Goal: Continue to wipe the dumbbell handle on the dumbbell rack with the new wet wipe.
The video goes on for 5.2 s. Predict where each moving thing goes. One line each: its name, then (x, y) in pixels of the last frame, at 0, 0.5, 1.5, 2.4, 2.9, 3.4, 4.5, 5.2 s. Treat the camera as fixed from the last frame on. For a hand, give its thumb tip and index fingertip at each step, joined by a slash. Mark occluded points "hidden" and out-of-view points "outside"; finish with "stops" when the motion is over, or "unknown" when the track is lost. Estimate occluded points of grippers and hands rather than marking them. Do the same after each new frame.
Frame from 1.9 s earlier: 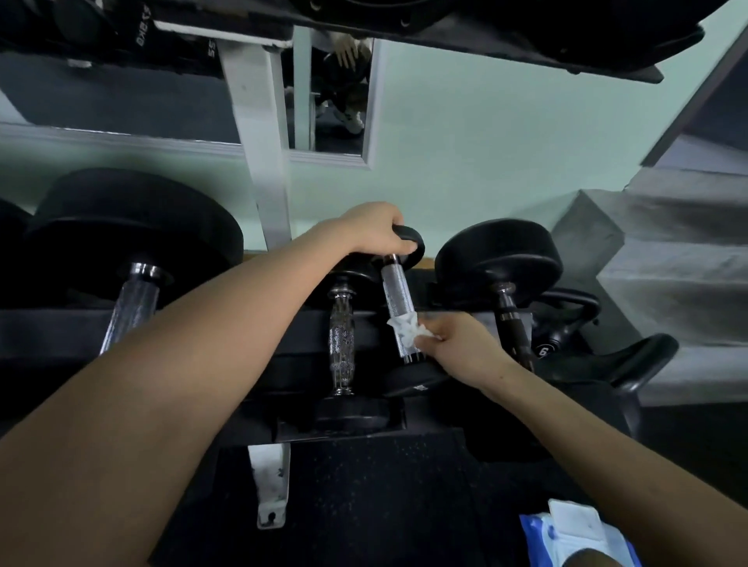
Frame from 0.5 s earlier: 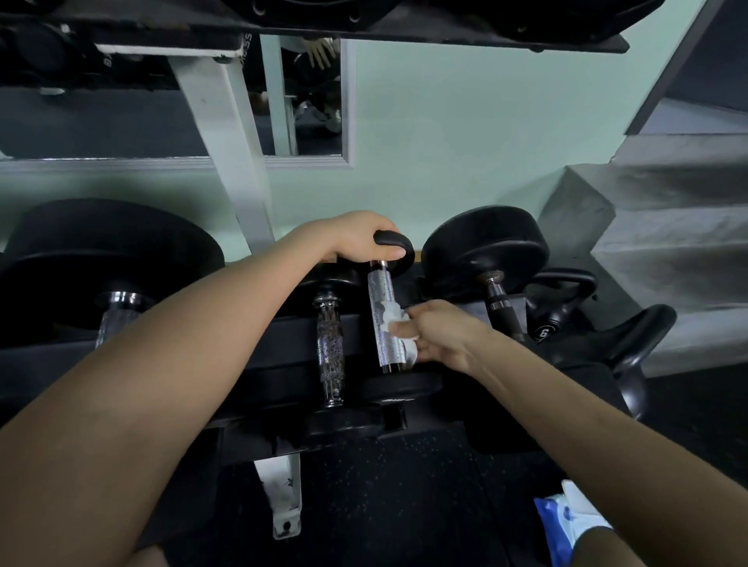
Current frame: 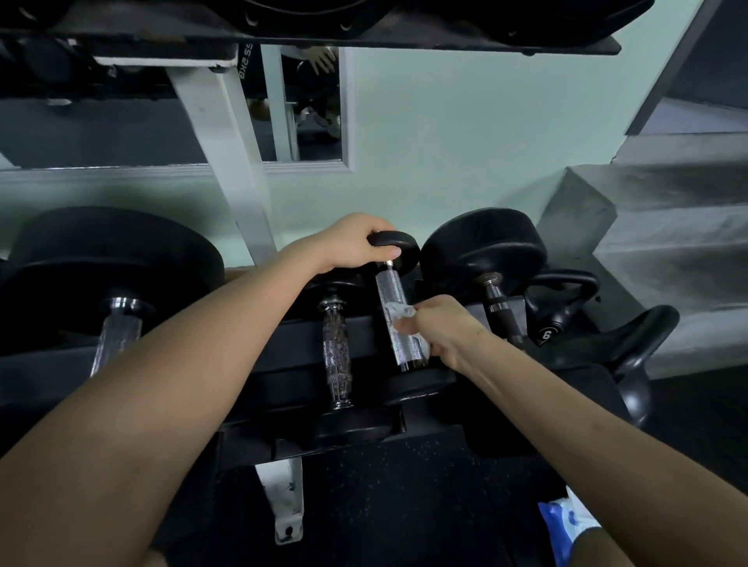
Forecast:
white wet wipe: (404, 324) (404, 333) (499, 311) (490, 287) (493, 287) (496, 281) (601, 300) (513, 311)
left hand: (396, 252)/(398, 246) (386, 257)/(393, 245) (503, 225)/(502, 200) (502, 228)/(501, 203) (506, 222)/(503, 198) (501, 225)/(501, 202) (539, 302)/(545, 302) (479, 292)/(472, 297)
right hand: (396, 327)/(394, 325) (388, 322)/(404, 350) (504, 318)/(509, 314) (472, 275)/(490, 287) (476, 279)/(493, 285) (482, 289)/(506, 294) (636, 303)/(627, 285) (524, 292)/(542, 298)

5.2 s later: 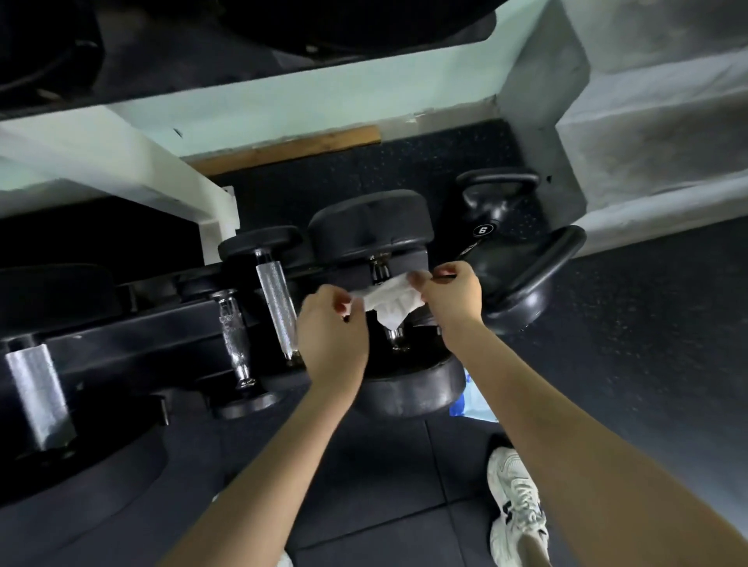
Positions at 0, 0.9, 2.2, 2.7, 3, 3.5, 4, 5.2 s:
white wet wipe: (392, 299) (383, 280) (387, 308) (389, 308) (383, 290) (385, 287) (393, 325) (393, 324)
left hand: (354, 294)/(349, 296) (378, 267)/(379, 271) (381, 302)/(359, 309) (392, 299)/(386, 291) (375, 275)/(378, 271) (381, 266)/(377, 270) (395, 330)/(380, 342) (388, 325)/(380, 327)
right hand: (411, 271)/(429, 272) (382, 270)/(380, 272) (404, 306)/(405, 308) (392, 302)/(386, 306) (379, 274)/(376, 270) (387, 269)/(384, 265) (388, 341)/(409, 350) (399, 325)/(403, 318)

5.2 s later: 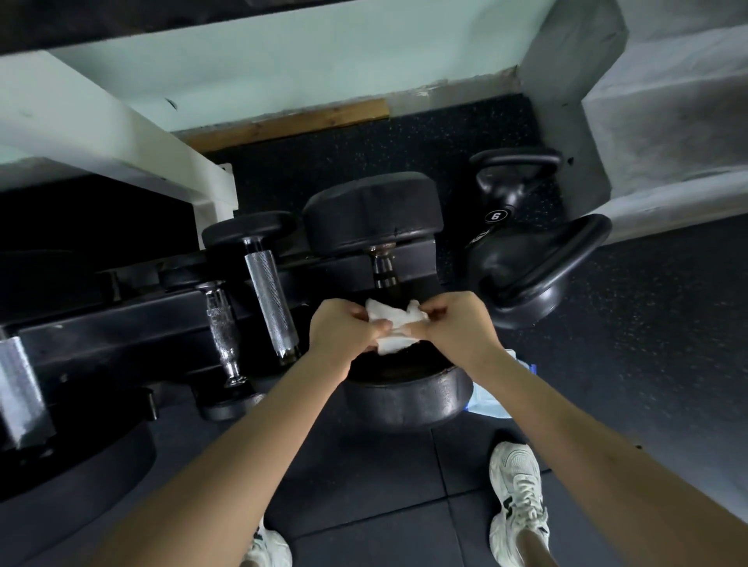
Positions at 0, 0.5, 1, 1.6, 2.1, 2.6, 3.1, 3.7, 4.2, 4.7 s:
white wet wipe: (395, 324) (386, 295) (378, 260) (380, 259) (380, 258) (382, 261) (387, 274) (394, 317) (392, 336) (539, 429)
left hand: (389, 324)/(380, 327) (369, 289)/(372, 285) (381, 272)/(376, 269) (381, 254)/(382, 256) (381, 256)/(385, 257) (379, 269)/(386, 275) (382, 262)/(381, 267) (403, 331)/(389, 323) (390, 353)/(374, 358) (436, 506)/(368, 380)
right hand: (401, 325)/(406, 316) (404, 277)/(398, 270) (396, 276)/(397, 263) (380, 256)/(376, 259) (379, 260)/(377, 258) (392, 265)/(391, 252) (387, 266)/(389, 269) (399, 342)/(430, 342) (405, 353)/(424, 364) (560, 460)/(550, 417)

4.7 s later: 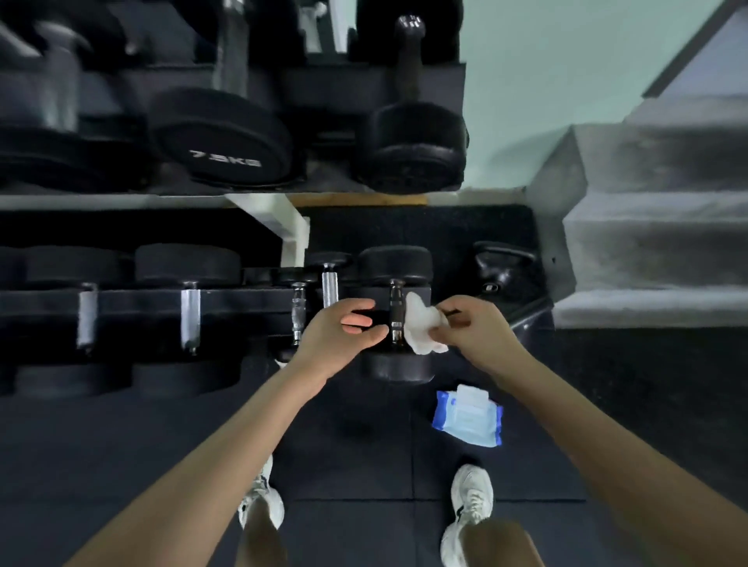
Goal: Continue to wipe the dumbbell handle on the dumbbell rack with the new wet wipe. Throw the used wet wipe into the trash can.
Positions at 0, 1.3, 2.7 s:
white wet wipe: (423, 324) outside outside
left hand: (388, 324)/(378, 301) outside outside
right hand: (427, 334)/(426, 321) outside outside

